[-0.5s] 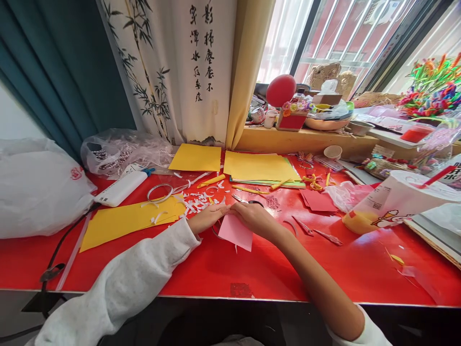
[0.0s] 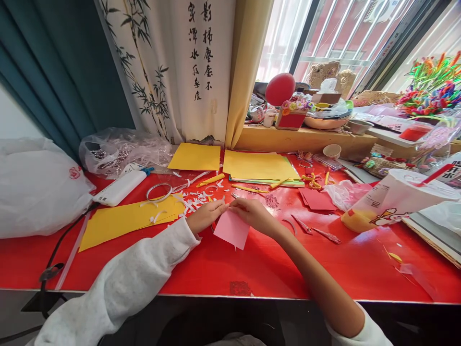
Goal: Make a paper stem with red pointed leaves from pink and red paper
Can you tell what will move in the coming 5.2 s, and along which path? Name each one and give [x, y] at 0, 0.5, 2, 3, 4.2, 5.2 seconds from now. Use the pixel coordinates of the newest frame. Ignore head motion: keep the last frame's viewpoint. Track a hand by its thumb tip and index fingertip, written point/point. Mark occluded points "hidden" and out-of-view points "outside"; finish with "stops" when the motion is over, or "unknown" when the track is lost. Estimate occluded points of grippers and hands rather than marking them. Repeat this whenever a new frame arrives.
pink paper square: [232, 229] [233, 227] [246, 249] [247, 247] [243, 237] [239, 236]
left hand: [232, 206]/[224, 214] [230, 207]/[226, 210] [236, 231]/[230, 234] [236, 237]/[228, 235] [235, 226]/[226, 228] [236, 223]/[224, 224]
right hand: [231, 207]/[230, 212] [228, 209]/[231, 216] [234, 235]/[239, 237] [230, 227]/[240, 233] [229, 219]/[235, 226] [231, 217]/[236, 222]

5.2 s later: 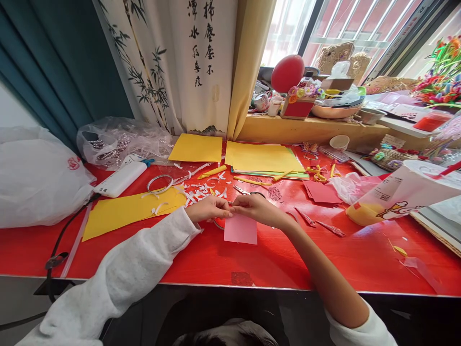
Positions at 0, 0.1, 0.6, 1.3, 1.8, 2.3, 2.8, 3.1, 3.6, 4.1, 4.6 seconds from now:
pink paper square: [241, 228] [240, 229] [240, 228] [241, 225] [239, 224] [238, 222] [237, 220] [237, 218] [234, 215] [232, 212] [231, 211]
left hand: [238, 215]/[225, 216] [238, 216]/[226, 217] [238, 215]/[226, 216] [235, 213]/[228, 215] [235, 212]/[228, 215] [234, 210]/[227, 214] [236, 209]/[228, 212] [236, 204]/[225, 211] [236, 201]/[226, 205] [234, 199]/[225, 204] [232, 198]/[226, 201]
right hand: [232, 209]/[238, 214] [233, 209]/[237, 214] [233, 209]/[235, 213] [234, 207]/[234, 211] [234, 207]/[234, 210] [234, 205]/[235, 210] [235, 203]/[236, 209] [236, 202]/[235, 207] stops

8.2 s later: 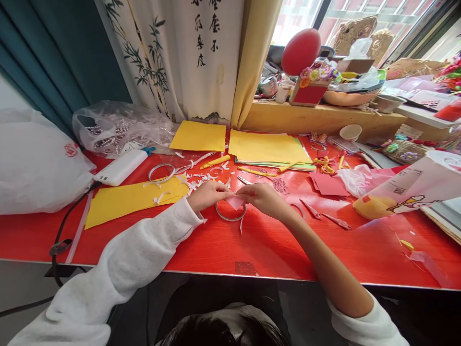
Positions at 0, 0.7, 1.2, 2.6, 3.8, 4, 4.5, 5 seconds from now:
pink paper square: [235, 200] [234, 196] [233, 195] [234, 188] [233, 192] [233, 193] [235, 195] [239, 179]
left hand: [238, 196]/[231, 200] [235, 193]/[230, 197] [236, 193]/[232, 195] [237, 187]/[232, 191] [236, 191]/[234, 195] [236, 192]/[232, 197] [234, 195]/[234, 197] [233, 189]/[234, 181]
right hand: [241, 195]/[236, 199] [239, 195]/[235, 199] [239, 194]/[236, 200] [244, 190]/[242, 195] [243, 189]/[238, 192] [242, 190]/[237, 193] [240, 195]/[236, 197] [246, 182]/[247, 186]

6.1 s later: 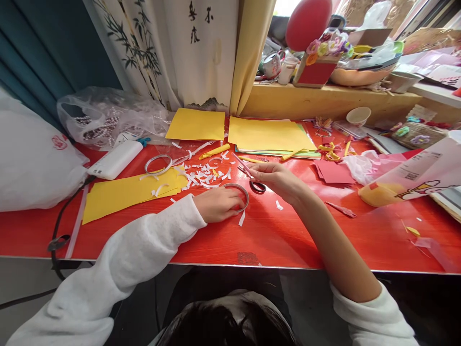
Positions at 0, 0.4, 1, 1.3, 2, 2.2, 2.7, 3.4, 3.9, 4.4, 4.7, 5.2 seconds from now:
pink paper square: [243, 166] [238, 167] [236, 171] [239, 172] [248, 151] [251, 149] [239, 168] [238, 165] [236, 163] [235, 164] [269, 141] [241, 158]
thin white tape roll: [233, 198] [228, 192] [223, 191] [226, 199] [249, 189] [251, 183] [250, 186] [249, 187] [246, 189] [251, 195] [259, 180] [237, 192]
left hand: [239, 212]/[242, 208] [242, 199]/[241, 196] [242, 196]/[244, 198] [246, 189]/[246, 189] [245, 180]/[245, 182] [246, 179]/[244, 183] [244, 188]/[242, 190] [243, 188]/[241, 190] [243, 189]/[243, 191] [237, 187]/[244, 189] [227, 179]/[235, 183] [233, 171]/[234, 169]
right hand: [248, 172]/[246, 178] [246, 171]/[245, 175] [241, 174]/[241, 181] [240, 175]/[240, 178] [256, 161]/[256, 166] [260, 161]/[258, 164] [248, 177]/[244, 177] [246, 174]/[244, 172] [245, 177]/[243, 171] [240, 173]/[239, 177] [266, 157]/[264, 162] [246, 166]/[244, 172]

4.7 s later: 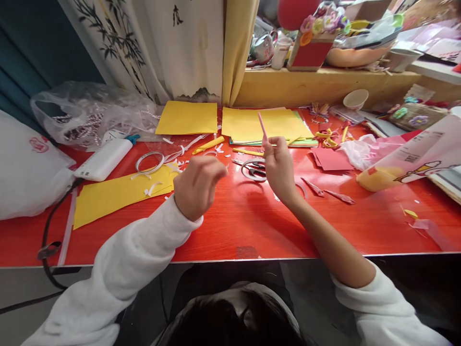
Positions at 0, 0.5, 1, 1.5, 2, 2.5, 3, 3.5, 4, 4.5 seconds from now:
pink paper square: [264, 130] [236, 150] [229, 160] [228, 169] [227, 169] [227, 168] [226, 166] [223, 161] [221, 161] [216, 161]
thin white tape roll: [255, 172] [233, 186] stops
left hand: [220, 172]/[229, 176] [227, 163]/[228, 161] [227, 167]/[234, 162] [226, 169]/[224, 170] [227, 169]/[226, 172] [229, 170]/[228, 174] [230, 171]/[229, 174] [236, 171]/[228, 171] [230, 163]/[224, 162] [226, 159]/[224, 167]
right hand: [262, 147]/[259, 152] [241, 158]/[239, 165] [235, 163]/[237, 173] [232, 170]/[233, 178] [230, 170]/[232, 180] [229, 170]/[232, 181] [230, 168]/[233, 181] [232, 165]/[232, 176] [231, 166]/[233, 178] [231, 172]/[230, 173]

